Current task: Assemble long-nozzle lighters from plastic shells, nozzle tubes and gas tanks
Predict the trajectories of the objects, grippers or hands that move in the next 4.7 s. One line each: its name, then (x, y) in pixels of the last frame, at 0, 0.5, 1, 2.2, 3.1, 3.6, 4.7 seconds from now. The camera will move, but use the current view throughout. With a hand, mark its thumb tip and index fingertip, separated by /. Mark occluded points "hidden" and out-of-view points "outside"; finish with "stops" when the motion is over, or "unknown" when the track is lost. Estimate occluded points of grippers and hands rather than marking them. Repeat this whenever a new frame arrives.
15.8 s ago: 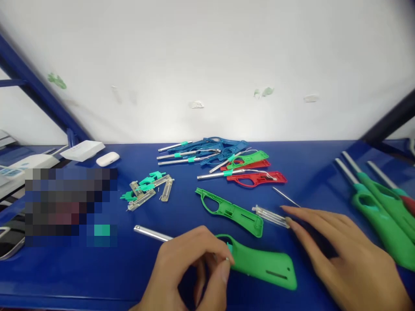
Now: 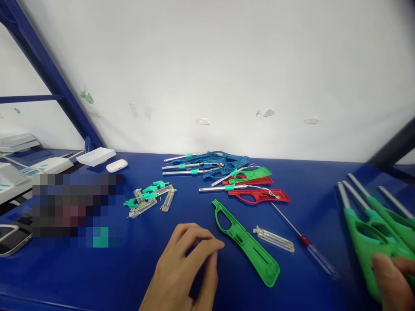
left hand: (206, 250)/(226, 248) (209, 250)/(229, 249) (212, 251)/(233, 252) (218, 252)/(234, 253) (214, 253)/(231, 252) (213, 254)/(228, 242) (214, 252)/(226, 240)

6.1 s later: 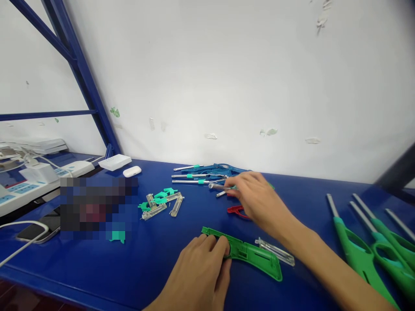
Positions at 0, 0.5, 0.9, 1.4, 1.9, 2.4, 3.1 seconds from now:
metal nozzle tube with teal collar and wires: (232, 188) (270, 161) (253, 172) (229, 208) (223, 205) (226, 198) (208, 202)
left hand: (221, 259)/(227, 264) (221, 258)/(228, 262) (218, 243)/(217, 233) (234, 231)/(237, 242) (229, 226)/(228, 241) (235, 236)/(230, 251) (229, 225)/(226, 238)
right hand: (223, 197)/(223, 184) (277, 154)/(279, 152) (258, 160)/(251, 159) (228, 190)/(226, 194) (221, 216)/(216, 193) (223, 210)/(218, 187) (222, 206)/(215, 226)

